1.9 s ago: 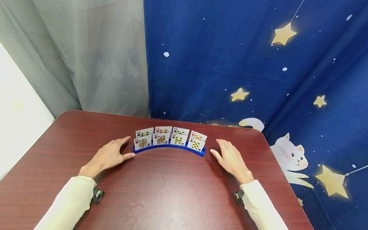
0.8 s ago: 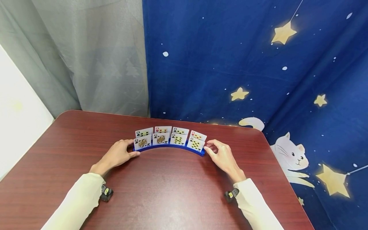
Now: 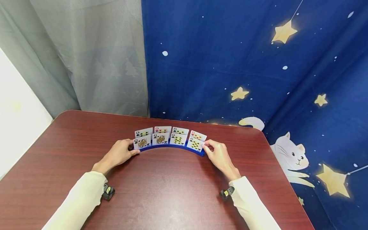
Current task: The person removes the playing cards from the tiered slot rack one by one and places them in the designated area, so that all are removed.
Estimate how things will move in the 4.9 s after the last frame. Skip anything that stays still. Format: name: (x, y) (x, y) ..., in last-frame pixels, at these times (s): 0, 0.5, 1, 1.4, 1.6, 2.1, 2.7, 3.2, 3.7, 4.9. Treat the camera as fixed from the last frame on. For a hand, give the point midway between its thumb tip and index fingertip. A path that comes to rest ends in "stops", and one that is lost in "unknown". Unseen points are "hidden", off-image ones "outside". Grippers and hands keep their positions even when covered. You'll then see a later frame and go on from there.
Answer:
eight of clubs playing card: (196, 145) (198, 142) (210, 138) (218, 142) (218, 149) (214, 153) stops
right hand: (200, 146) (202, 143) (216, 136) (223, 137) (222, 143) (217, 148) (218, 149) (219, 147) (212, 136) (181, 141)

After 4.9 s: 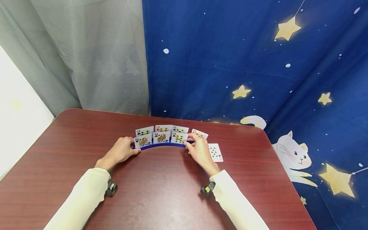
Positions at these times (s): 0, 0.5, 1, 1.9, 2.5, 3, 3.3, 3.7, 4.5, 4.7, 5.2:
ten of clubs playing card: (179, 139) (178, 139) (181, 136) (216, 129) (228, 140) (230, 149) (229, 152) stops
right hand: (182, 140) (181, 141) (185, 135) (221, 126) (233, 135) (234, 145) (233, 149) (233, 149) (230, 139) (227, 134) (209, 130)

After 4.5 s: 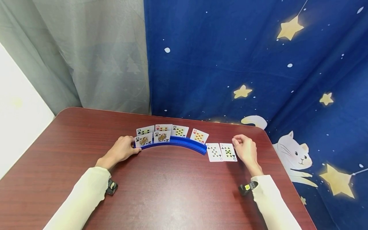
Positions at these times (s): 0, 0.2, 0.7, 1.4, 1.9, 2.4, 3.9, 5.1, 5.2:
black queen playing card: (162, 137) (162, 137) (162, 137) (162, 137) (162, 137) (161, 137) (203, 130) (235, 143) (237, 145)
right hand: (231, 139) (227, 134) (210, 130) (180, 139) (169, 137) (165, 138) (209, 131) (240, 142) (242, 143)

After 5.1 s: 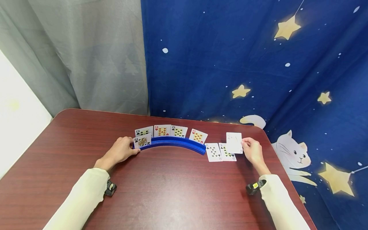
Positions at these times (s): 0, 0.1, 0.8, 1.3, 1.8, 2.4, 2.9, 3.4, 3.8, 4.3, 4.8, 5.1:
black queen playing card: (234, 142) (236, 144) (242, 152) stops
right hand: (239, 142) (241, 143) (247, 151) (247, 152) (238, 137) (209, 132) (180, 134) (157, 140) (151, 141) (148, 141) stops

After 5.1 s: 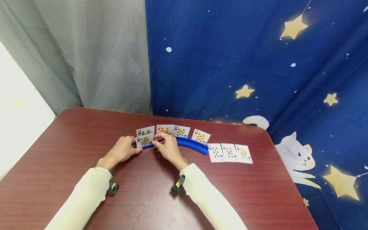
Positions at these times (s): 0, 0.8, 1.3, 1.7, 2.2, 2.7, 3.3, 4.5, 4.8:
black queen playing card: (145, 141) (146, 140) (166, 136) (196, 130) (220, 129) (234, 135) (253, 149) (259, 156) (259, 156)
right hand: (149, 140) (151, 140) (170, 136) (199, 132) (224, 132) (239, 137) (258, 149) (253, 145) (229, 141)

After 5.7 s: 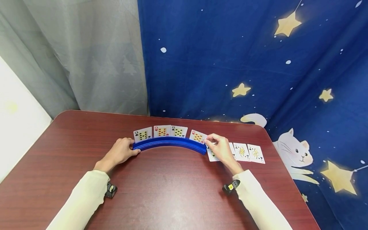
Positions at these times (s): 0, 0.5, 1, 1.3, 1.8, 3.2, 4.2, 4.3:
eight of hearts playing card: (198, 137) (200, 135) (207, 141) (211, 152) (216, 169) (212, 172) stops
right hand: (202, 140) (204, 137) (212, 141) (216, 151) (220, 167) (198, 141) (181, 134) (182, 133)

